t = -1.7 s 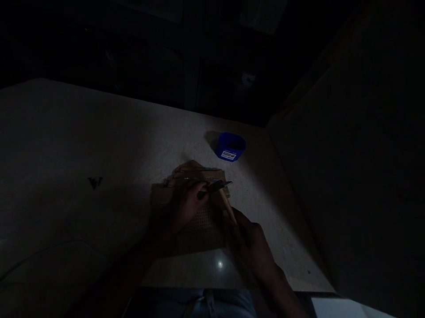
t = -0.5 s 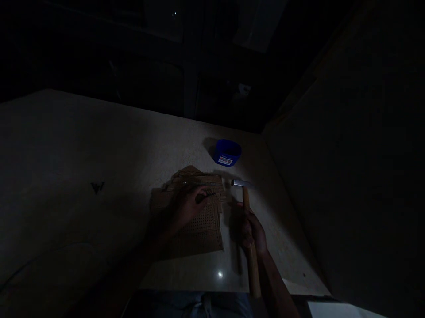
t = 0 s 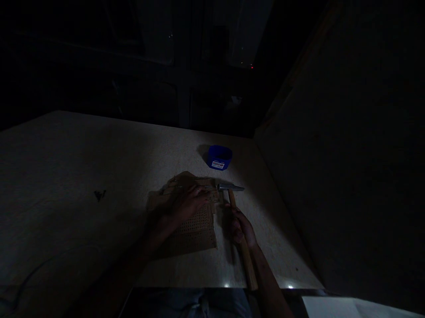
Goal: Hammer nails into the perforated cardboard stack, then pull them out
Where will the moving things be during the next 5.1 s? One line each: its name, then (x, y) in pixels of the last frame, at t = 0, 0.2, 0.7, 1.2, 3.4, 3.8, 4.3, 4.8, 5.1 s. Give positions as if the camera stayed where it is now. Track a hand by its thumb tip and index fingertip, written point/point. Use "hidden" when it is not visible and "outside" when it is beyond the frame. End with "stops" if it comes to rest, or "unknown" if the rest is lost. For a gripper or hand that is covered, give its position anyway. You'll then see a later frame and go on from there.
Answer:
small dark nail: hidden hidden hidden hidden (80, 199) (152, 180) (193, 190) (198, 195) (198, 195)
left hand: (206, 201)/(213, 195) (201, 200)/(211, 198) (200, 199)/(210, 196) (202, 198)/(207, 188) (83, 205)/(82, 207) (149, 185)/(150, 179) (197, 190)/(191, 191) (197, 197)/(197, 195) (197, 196)/(199, 196)

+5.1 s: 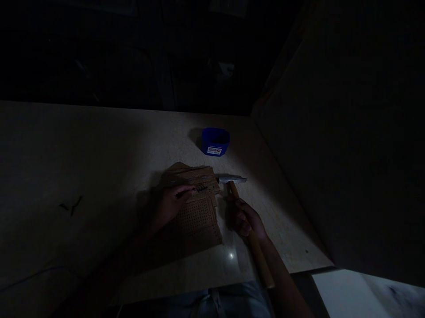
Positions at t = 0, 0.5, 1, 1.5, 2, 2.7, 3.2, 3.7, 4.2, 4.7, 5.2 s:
wooden-handled hammer: (244, 219) (244, 217) (243, 219) (221, 216) (217, 211) (212, 207) (234, 217) (238, 218) stops
left hand: (194, 191)/(196, 190) (192, 190)/(196, 192) (193, 192)/(197, 192) (193, 194)/(199, 192) (195, 195)/(199, 195) (195, 194)/(200, 195) (201, 195)/(202, 184) (197, 198)/(204, 187) (197, 195)/(202, 185) (133, 191)/(138, 180) (77, 208)/(77, 209)
right hand: (236, 202)/(230, 199) (236, 202)/(229, 198) (236, 202)/(229, 198) (219, 230)/(211, 214) (212, 222)/(207, 208) (209, 221)/(205, 207) (226, 209)/(221, 201) (231, 205)/(223, 198) (231, 203)/(224, 196) (230, 206)/(226, 199) (231, 207)/(228, 201)

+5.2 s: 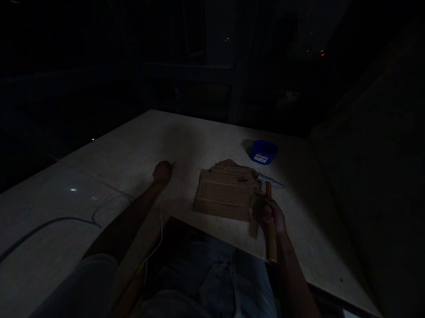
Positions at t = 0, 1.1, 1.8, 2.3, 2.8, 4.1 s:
wooden-handled hammer: (270, 210) hidden (269, 211) (270, 212) (269, 211) (247, 190)
small dark nail: (173, 164) (236, 174) (239, 179) (239, 179) (238, 179) (235, 178)
left hand: (172, 166)/(170, 168) (233, 176)/(239, 176) (233, 182)/(241, 180) (236, 182)/(241, 180) (236, 182)/(240, 179) (234, 183)/(238, 178)

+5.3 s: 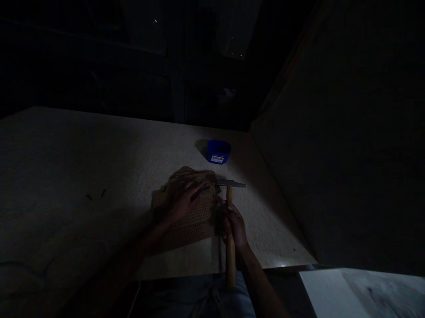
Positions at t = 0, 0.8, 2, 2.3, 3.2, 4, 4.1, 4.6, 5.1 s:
small dark nail: (104, 193) (104, 193) (104, 193) (101, 194) (130, 174) (196, 189) stops
left hand: (200, 194)/(205, 183) (200, 193)/(205, 188) (170, 189)/(174, 179) (97, 201)/(95, 191) (132, 178)/(131, 172) (194, 188)/(196, 187) (194, 189)/(196, 188) (195, 192)/(198, 190) (195, 192)/(196, 188)

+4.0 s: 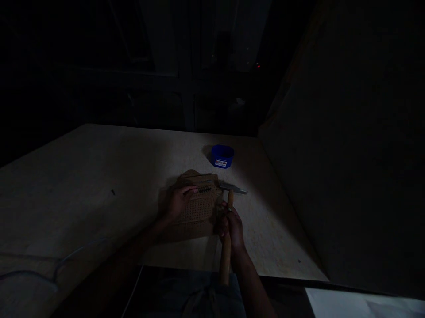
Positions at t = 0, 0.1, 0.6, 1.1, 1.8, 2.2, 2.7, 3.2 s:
wooden-handled hammer: (228, 224) (229, 225) (229, 223) (228, 224) (225, 224) (214, 211) (209, 207) (208, 206)
right hand: (225, 209)/(223, 204) (225, 209)/(223, 204) (225, 208)/(223, 205) (225, 209)/(223, 205) (221, 209)/(221, 206) (208, 217)/(207, 203) (205, 215)/(204, 204) (203, 213)/(201, 205)

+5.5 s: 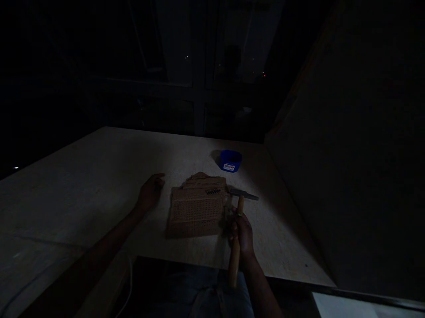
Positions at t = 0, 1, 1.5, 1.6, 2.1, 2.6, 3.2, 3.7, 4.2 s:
wooden-handled hammer: (238, 226) (230, 223) (229, 224) (229, 224) (229, 223) (218, 210) (212, 207) (221, 217) (245, 239)
right hand: (235, 214)/(234, 211) (225, 218)/(226, 220) (225, 217)/(225, 219) (225, 217)/(225, 219) (224, 216)/(224, 217) (213, 216)/(212, 206) (208, 215)/(206, 208) (215, 221)/(213, 213) (239, 230)/(238, 225)

